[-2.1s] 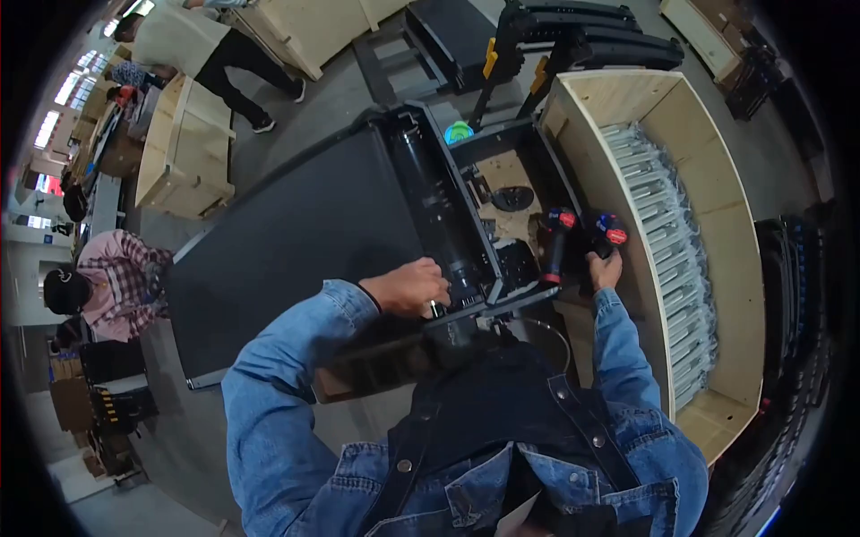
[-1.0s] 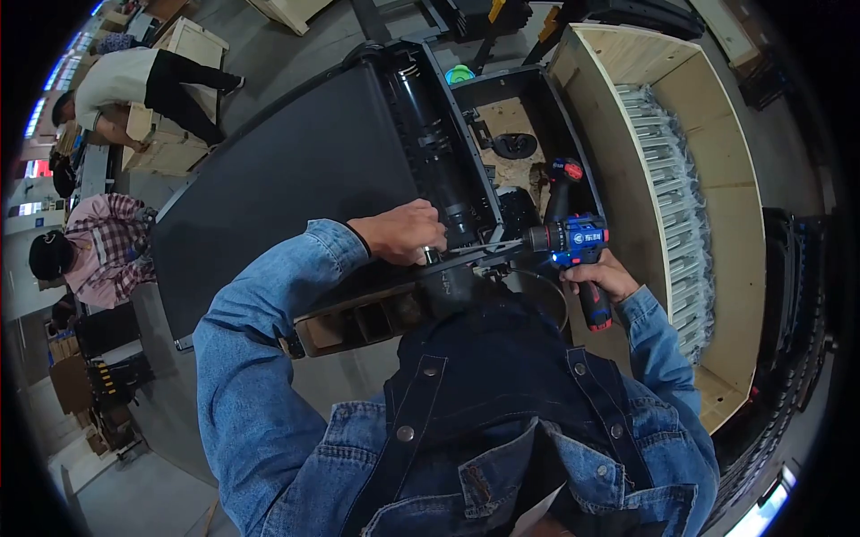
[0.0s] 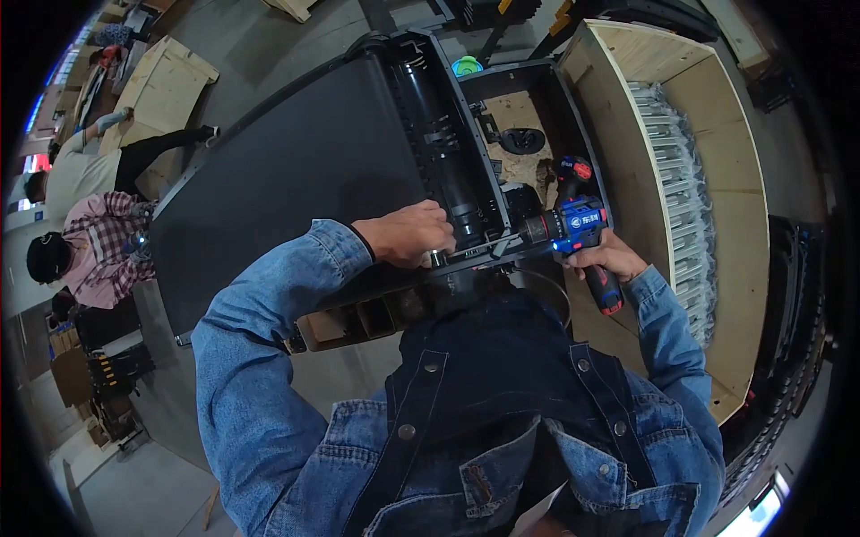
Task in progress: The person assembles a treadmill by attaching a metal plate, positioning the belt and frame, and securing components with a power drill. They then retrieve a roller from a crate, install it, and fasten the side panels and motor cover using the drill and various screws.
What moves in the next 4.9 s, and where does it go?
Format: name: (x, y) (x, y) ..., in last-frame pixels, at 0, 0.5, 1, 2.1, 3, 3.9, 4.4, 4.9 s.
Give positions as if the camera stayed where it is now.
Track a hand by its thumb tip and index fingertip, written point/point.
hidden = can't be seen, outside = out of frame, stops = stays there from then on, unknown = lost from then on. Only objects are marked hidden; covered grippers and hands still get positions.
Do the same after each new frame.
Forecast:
blue and red cordless drill with long bit: (580, 235) (582, 238) (656, 210) (614, 178) stops
blue and red cordless drill with short bit: (572, 176) (572, 176) (572, 176) (572, 176) (573, 174) (596, 175) (578, 211) (526, 267)
left hand: (428, 261)/(446, 252) (425, 266)/(445, 254) (429, 258)/(453, 252) (353, 287)/(333, 268) (351, 302)/(341, 280) (387, 310)/(388, 308) (383, 311)/(384, 311) (365, 333)/(373, 321)
right hand: (573, 262)/(565, 248) (573, 265)/(567, 253) (636, 213)/(658, 195) (524, 239)/(521, 228) (568, 184)/(585, 182) (578, 190)/(572, 180) (559, 239)/(554, 218) (506, 311)/(495, 260)

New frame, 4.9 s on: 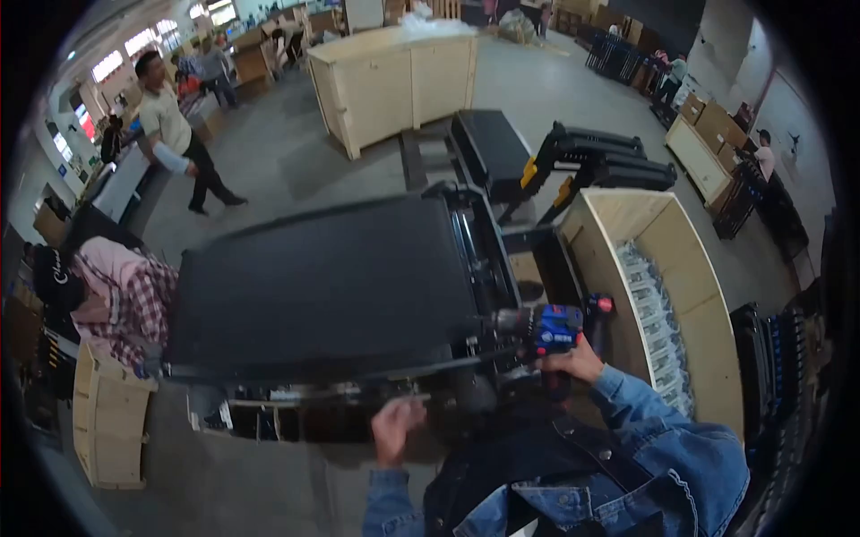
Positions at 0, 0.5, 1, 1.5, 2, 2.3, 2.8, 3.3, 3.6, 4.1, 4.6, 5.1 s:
blue and red cordless drill with short bit: (552, 333) (545, 353) (568, 357) (621, 304) (615, 320) (613, 323) (625, 283) (605, 275) (585, 242) (553, 213) (537, 201) (509, 182)
left hand: (407, 405)/(412, 399) (442, 358)/(454, 352) (493, 332)/(501, 333) (547, 245)/(543, 252) (501, 304)/(497, 303) (499, 304)/(496, 304) (513, 227)/(498, 223) (502, 224)/(485, 214) (505, 233)/(484, 215) stops
right hand: (539, 365)/(532, 332) (534, 388)/(521, 355) (568, 366)/(559, 335) (609, 316)/(605, 300) (605, 326)/(599, 317) (598, 328)/(596, 317) (616, 296)/(607, 284) (597, 289)/(590, 273) (580, 255)/(571, 241) (551, 232)/(542, 217) (542, 219)/(533, 209) (524, 196)/(524, 194)

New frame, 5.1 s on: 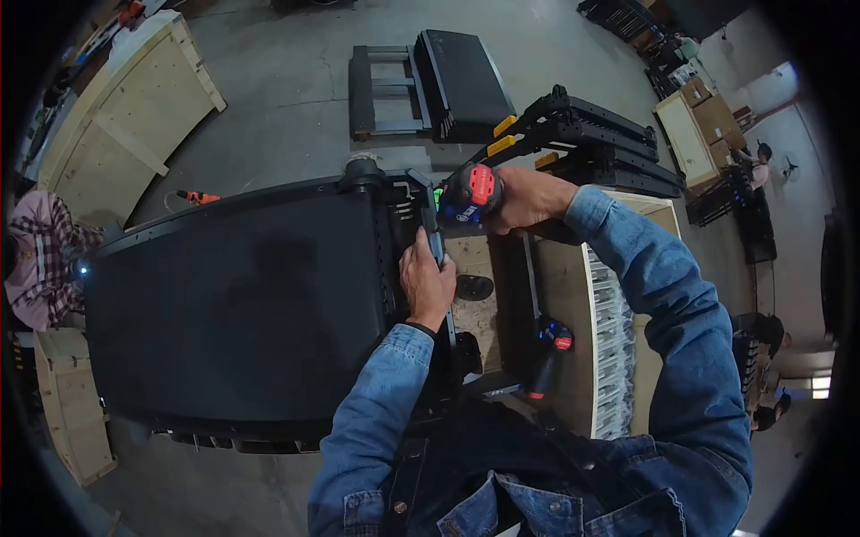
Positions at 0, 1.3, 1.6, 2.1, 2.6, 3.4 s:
blue and red cordless drill with short bit: (474, 197) (496, 213) (508, 231) (488, 211) (474, 201) (535, 273)
left hand: (446, 258)/(421, 229) (443, 249)/(422, 232) (440, 235)/(432, 227) (442, 236)/(435, 231) (444, 237)/(415, 201) (276, 331)/(255, 306)
right hand: (494, 233)/(494, 222) (488, 253)/(484, 226) (503, 263)/(502, 252) (509, 240)/(510, 229) (499, 234)/(482, 211) (525, 307)/(522, 297)

